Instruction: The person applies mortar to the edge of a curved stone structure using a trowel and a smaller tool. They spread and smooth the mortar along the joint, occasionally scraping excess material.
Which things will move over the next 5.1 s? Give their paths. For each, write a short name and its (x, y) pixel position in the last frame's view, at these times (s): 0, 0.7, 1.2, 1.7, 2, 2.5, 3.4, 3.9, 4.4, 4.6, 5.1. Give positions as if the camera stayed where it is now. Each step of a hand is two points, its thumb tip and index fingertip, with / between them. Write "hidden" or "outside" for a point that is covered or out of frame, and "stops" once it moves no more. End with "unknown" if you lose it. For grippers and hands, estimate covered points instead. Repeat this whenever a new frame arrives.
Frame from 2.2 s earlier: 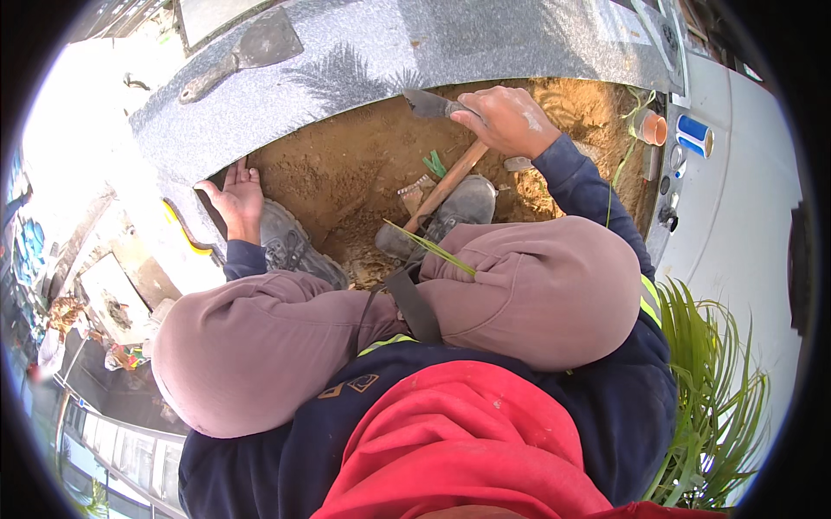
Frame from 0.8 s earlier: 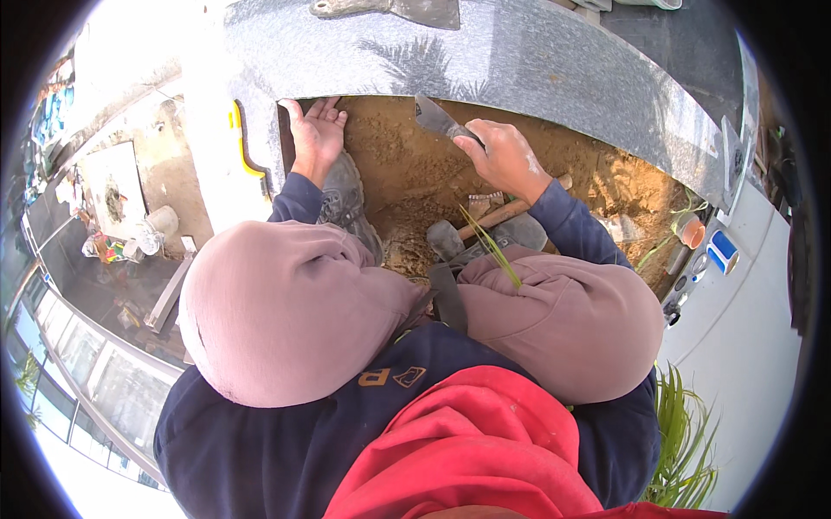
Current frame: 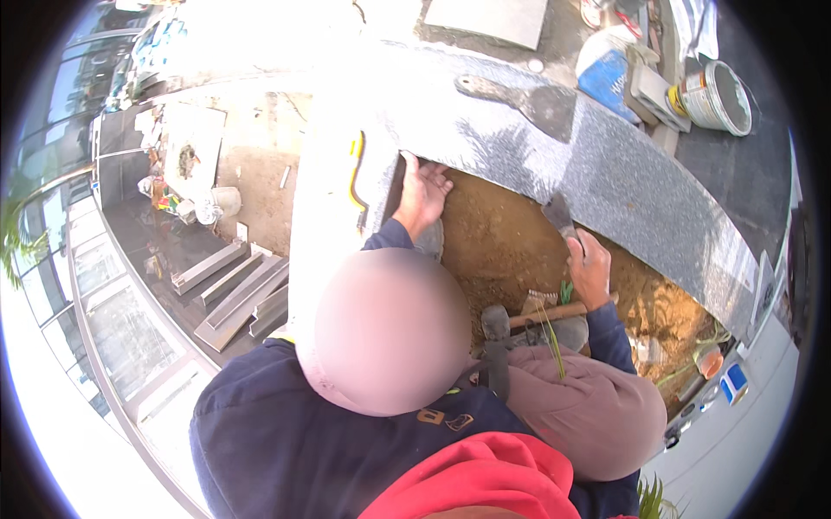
small metal putty knife: (566, 227) (564, 238) (561, 198) (563, 238) (517, 232) (558, 234) (551, 197) (578, 198) (454, 156) (457, 155) (487, 193)
right hand: (571, 241)/(576, 233) (585, 247)/(573, 224) (583, 208)/(573, 188) (571, 257)/(572, 242) (518, 248)/(525, 230) (556, 247)/(561, 231) (577, 213)/(566, 186) (595, 218)/(586, 186) (482, 169)/(463, 144) (485, 167)/(466, 143) (506, 209)/(498, 185)

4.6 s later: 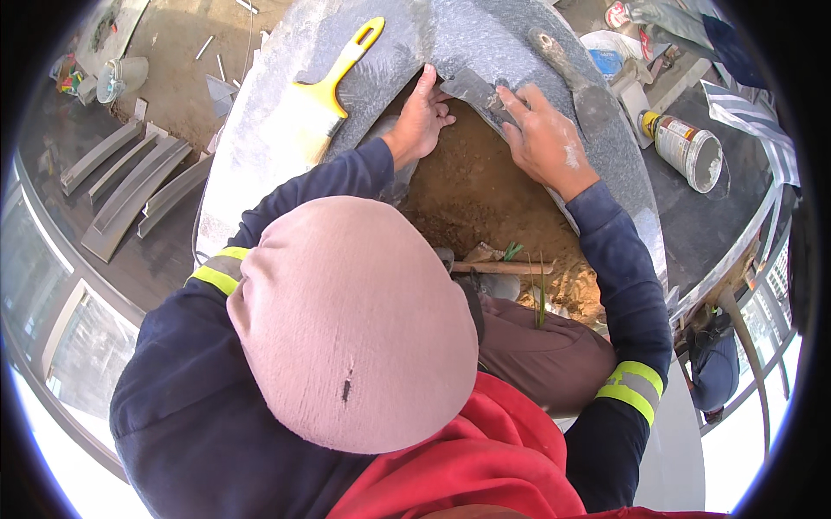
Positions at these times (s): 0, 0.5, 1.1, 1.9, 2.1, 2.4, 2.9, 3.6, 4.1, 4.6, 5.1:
small metal putty knife: (487, 100) (497, 149) (460, 122) (555, 217) (607, 245) (610, 335) (612, 340) (616, 315) (613, 311) (599, 328) (614, 310)
left hand: (426, 65)/(455, 81) (425, 64)/(453, 81) (422, 66)/(448, 84) (406, 55)/(423, 80) (397, 49)/(422, 73) (391, 39)/(410, 61) (385, 28)/(402, 50) (376, 29)/(395, 48) (380, 29)/(396, 50) (395, 35)/(405, 56) (381, 29)/(399, 50)
right hand: (512, 127)/(505, 93) (514, 175)/(511, 146) (467, 143)/(461, 134) (569, 240)/(569, 213) (601, 273)/(614, 255) (607, 336)/(608, 333) (608, 335)/(608, 333) (606, 306)/(608, 310) (611, 313)/(611, 315) (598, 322)/(600, 321) (602, 309)/(605, 311)

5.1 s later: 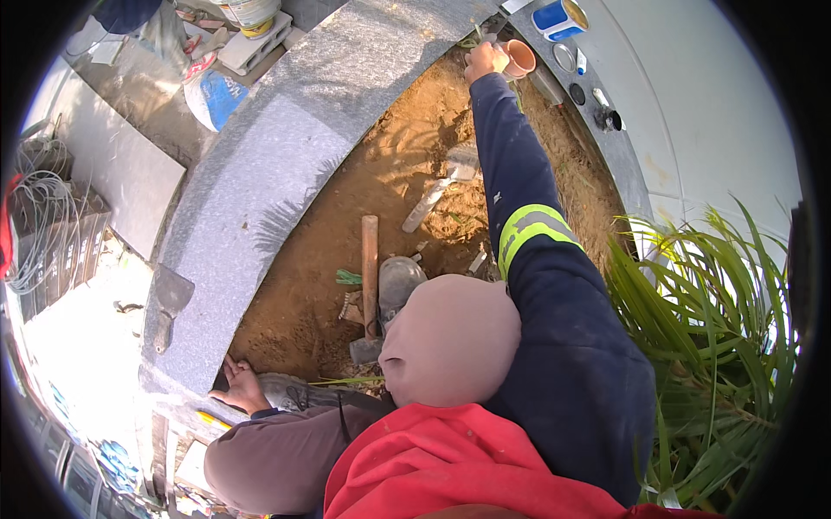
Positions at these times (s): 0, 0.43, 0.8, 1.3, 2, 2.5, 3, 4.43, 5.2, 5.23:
small metal putty knife: (483, 38) (498, 33) (501, 30) (535, 43) (516, 25) (517, 22) (510, 32) (495, 37) (504, 60) (502, 54)
right hand: (483, 58)/(490, 51) (489, 51)/(490, 47) (490, 51)/(494, 49) (483, 41)/(490, 34) (519, 32)/(522, 30) (519, 29)/(528, 32) (507, 41)/(511, 34) (483, 62)/(487, 55) (493, 67)/(504, 61) (494, 65)/(506, 59)

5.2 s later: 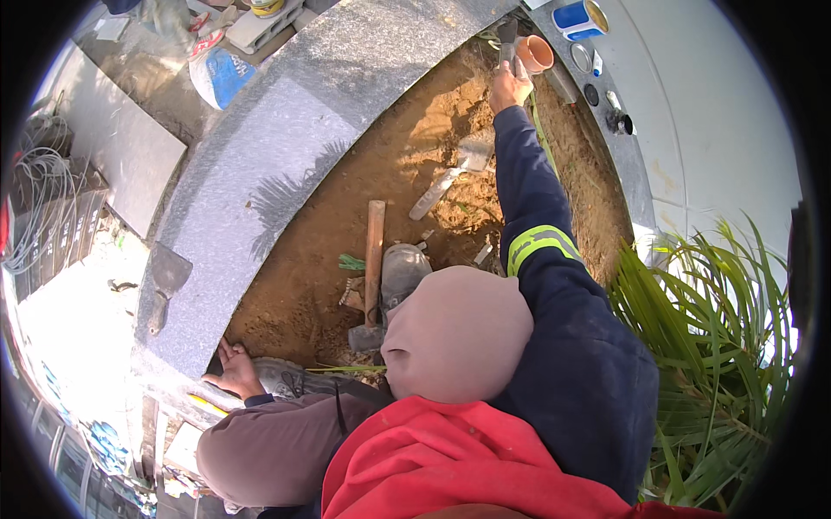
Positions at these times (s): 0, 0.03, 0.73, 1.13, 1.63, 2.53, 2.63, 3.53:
small metal putty knife: (508, 48) (505, 42) (504, 20) (500, 32) (517, 42) (498, 32) (479, 31) (510, 35)
right hand: (496, 54)/(507, 49) (497, 52)/(509, 47) (500, 41)/(500, 38) (487, 43)/(501, 34) (508, 61)/(524, 50) (491, 39)/(501, 31) (466, 39)/(484, 31) (500, 39)/(512, 31)

